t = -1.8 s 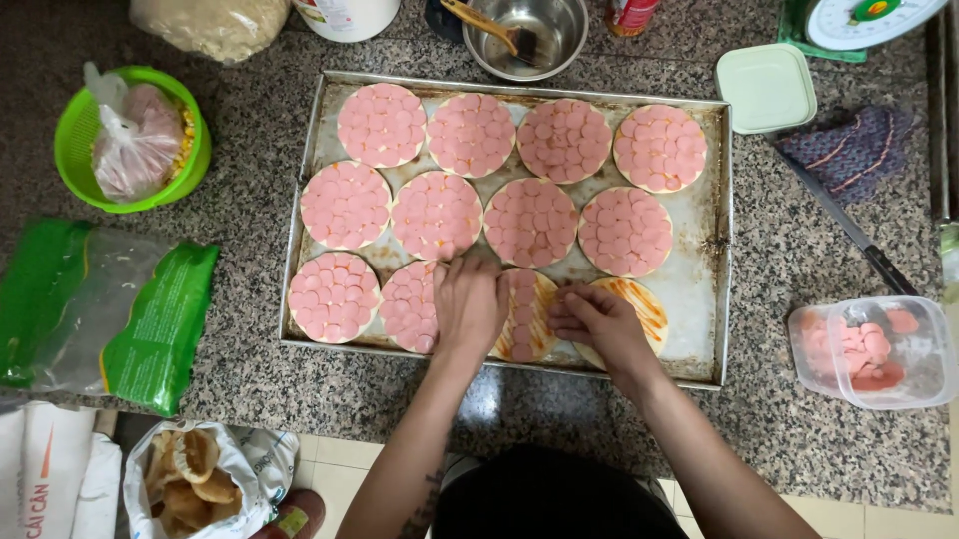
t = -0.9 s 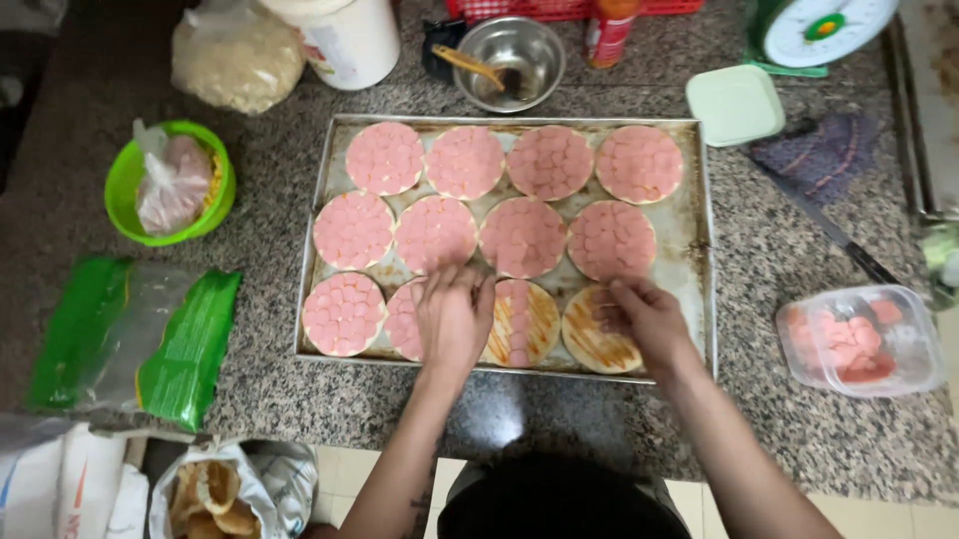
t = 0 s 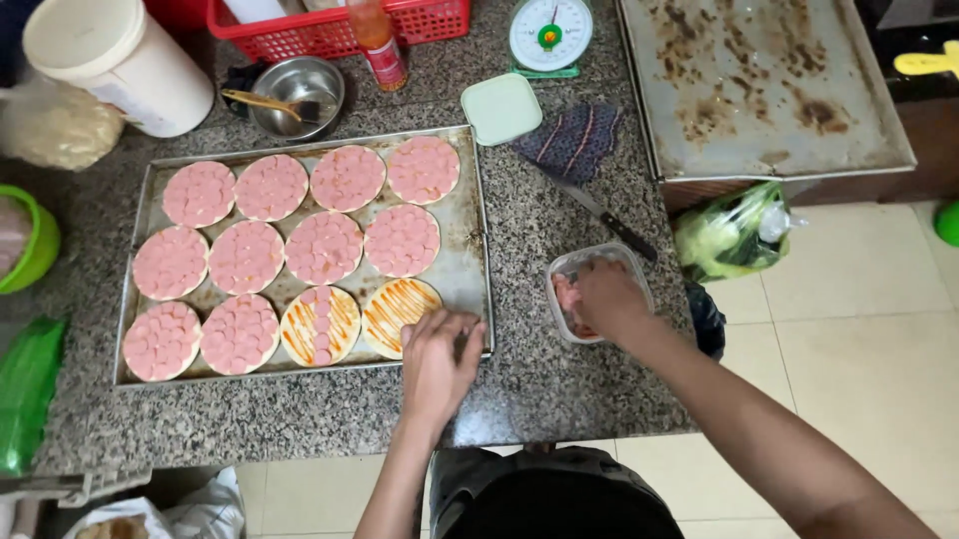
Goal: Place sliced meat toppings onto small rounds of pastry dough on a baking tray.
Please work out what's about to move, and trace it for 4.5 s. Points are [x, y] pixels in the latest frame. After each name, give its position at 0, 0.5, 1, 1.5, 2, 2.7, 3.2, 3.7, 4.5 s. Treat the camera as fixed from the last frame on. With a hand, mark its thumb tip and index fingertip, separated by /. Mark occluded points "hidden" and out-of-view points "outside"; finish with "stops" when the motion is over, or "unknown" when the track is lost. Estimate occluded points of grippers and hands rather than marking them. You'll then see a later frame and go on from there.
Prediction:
handful of pink sausage slices: [577, 296] [583, 282] [536, 287] [430, 348] [381, 361] [398, 354] [401, 354] [379, 366] [380, 367]
left hand: [483, 329]/[480, 330] [483, 323]/[482, 324] [476, 326]/[477, 316] [399, 363]/[398, 356] [339, 370]/[338, 365] [340, 352]/[337, 358] [336, 347]/[326, 352] [330, 359]/[329, 363] [332, 360]/[325, 366]
right hand: [577, 305]/[587, 273] [575, 287]/[577, 275] [534, 276]/[519, 271] [430, 337]/[424, 333] [372, 348]/[380, 346] [388, 342]/[396, 342] [393, 343]/[399, 341] [367, 364]/[374, 357] [369, 366]/[374, 356]

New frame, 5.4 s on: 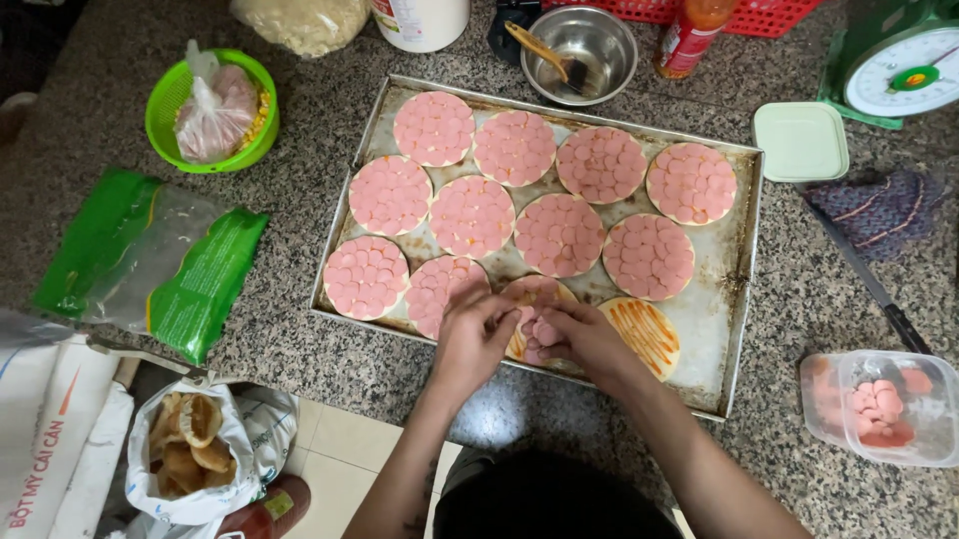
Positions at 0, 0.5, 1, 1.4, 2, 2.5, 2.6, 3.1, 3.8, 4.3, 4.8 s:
handful of pink sausage slices: [544, 326] [554, 321] [554, 321] [545, 330] [555, 319] stops
left hand: [517, 320]/[517, 312] [484, 307]/[480, 311] [501, 311]/[487, 289] [521, 317]/[514, 313] [463, 275]/[468, 276] [461, 269]/[453, 271] [462, 270]/[458, 270] [548, 317]/[551, 303] [492, 304]/[488, 318] [508, 317]/[499, 325] [520, 318]/[511, 311]
right hand: [542, 310]/[537, 311] [548, 304]/[543, 306] [550, 307]/[548, 311] [540, 314]/[539, 315] [550, 316]/[546, 300] [555, 312]/[552, 309] [559, 301]/[554, 300] [557, 302]/[550, 295] [562, 303]/[553, 292] [557, 307]/[556, 300] [567, 296]/[561, 303]

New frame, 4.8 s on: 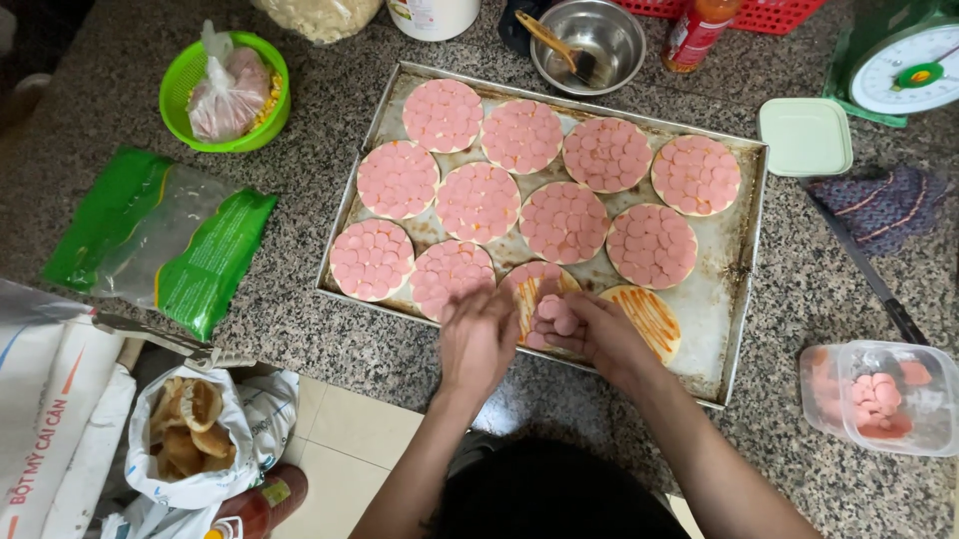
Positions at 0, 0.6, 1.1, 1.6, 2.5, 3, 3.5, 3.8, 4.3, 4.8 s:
handful of pink sausage slices: [556, 314] [546, 322] [542, 313] [534, 319] [553, 310] [556, 313] [550, 320] [555, 324] [573, 325] [572, 326]
left hand: [519, 316]/[511, 309] [533, 321]/[535, 302] [542, 329]/[535, 325] [519, 315]/[515, 308] [485, 316]/[480, 328] [507, 332]/[499, 334] [544, 320]/[533, 320] [546, 314]/[551, 303] [504, 305]/[498, 308] [514, 300]/[508, 298]
right hand: [566, 295]/[560, 302] [532, 303]/[535, 305] [539, 294]/[537, 286] [534, 301]/[536, 304] [560, 297]/[554, 297] [567, 296]/[564, 301] [559, 305]/[559, 305] [554, 306]/[549, 314] [579, 300]/[572, 314] [570, 311]/[575, 313]

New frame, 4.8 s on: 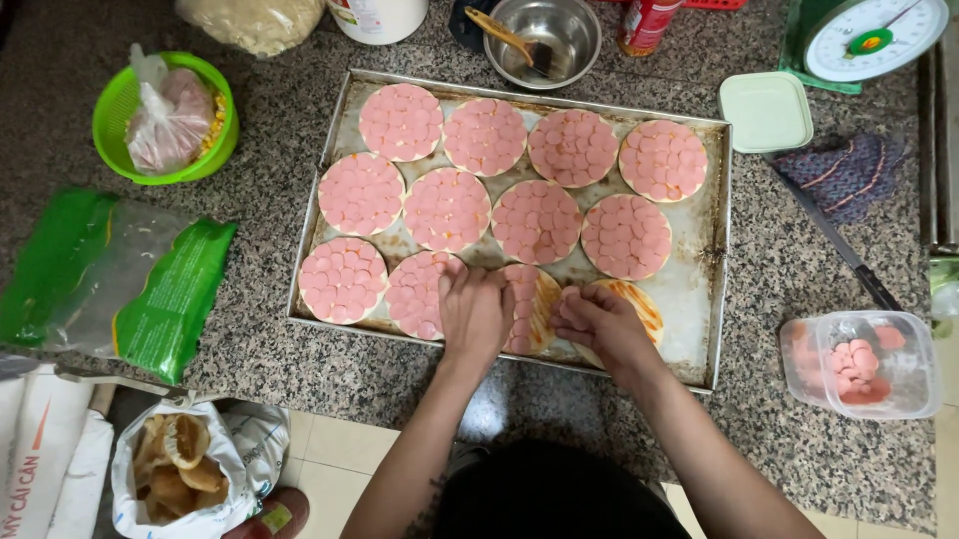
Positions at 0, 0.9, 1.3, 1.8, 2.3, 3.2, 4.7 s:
handful of pink sausage slices: [571, 310] [546, 315] [543, 319] [559, 314] stops
left hand: [511, 286]/[505, 284] [547, 300]/[536, 310] [549, 308]/[545, 301] [523, 303]/[524, 305] [517, 300]/[509, 301] [500, 302]/[502, 293] [527, 331]/[526, 332]
right hand: [568, 295]/[574, 297] [549, 311]/[543, 302] [543, 311]/[542, 306] [561, 310]/[554, 292] stops

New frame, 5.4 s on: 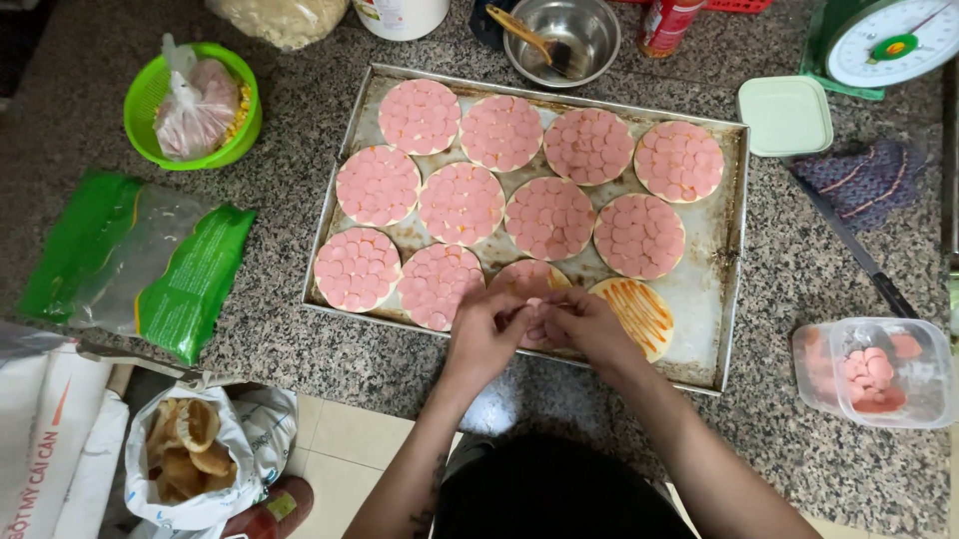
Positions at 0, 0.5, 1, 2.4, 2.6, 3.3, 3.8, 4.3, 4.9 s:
left hand: [530, 318]/[527, 314] [514, 295]/[512, 293] [510, 293]/[498, 296] [526, 316]/[522, 316] [493, 305]/[486, 315] [497, 296]/[486, 304] [589, 323]/[600, 273] [866, 447]/[892, 376] outside
right hand: [548, 311]/[544, 301] [558, 315]/[555, 289] [551, 304]/[552, 300] [536, 315]/[544, 288] [551, 306]/[553, 287] [566, 291]/[563, 284] [652, 248]/[625, 243] outside/[891, 256] outside

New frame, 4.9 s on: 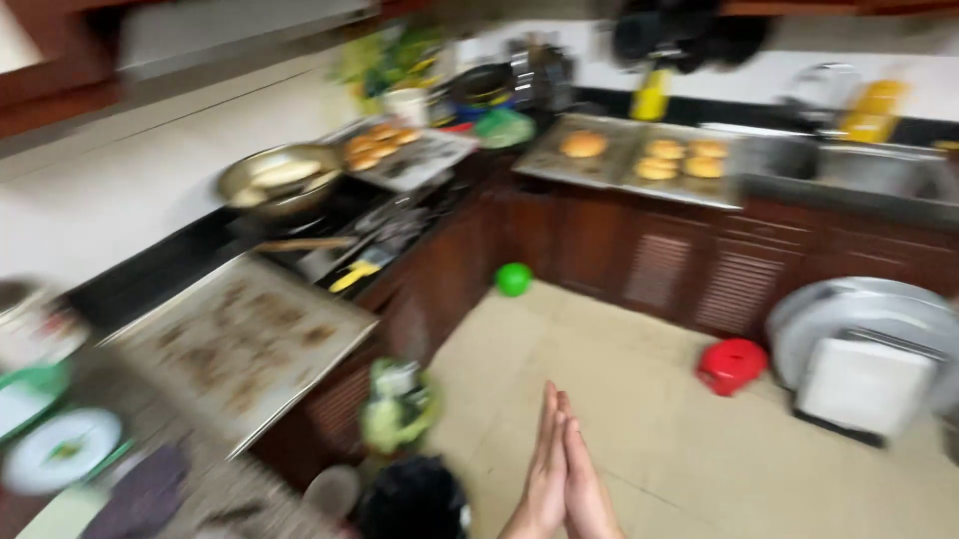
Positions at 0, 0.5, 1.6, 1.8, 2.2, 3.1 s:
left hand: [567, 422]/[566, 386] [751, 376]/[785, 383] outside outside outside outside
right hand: [571, 424]/[559, 400] [925, 428]/outside unknown

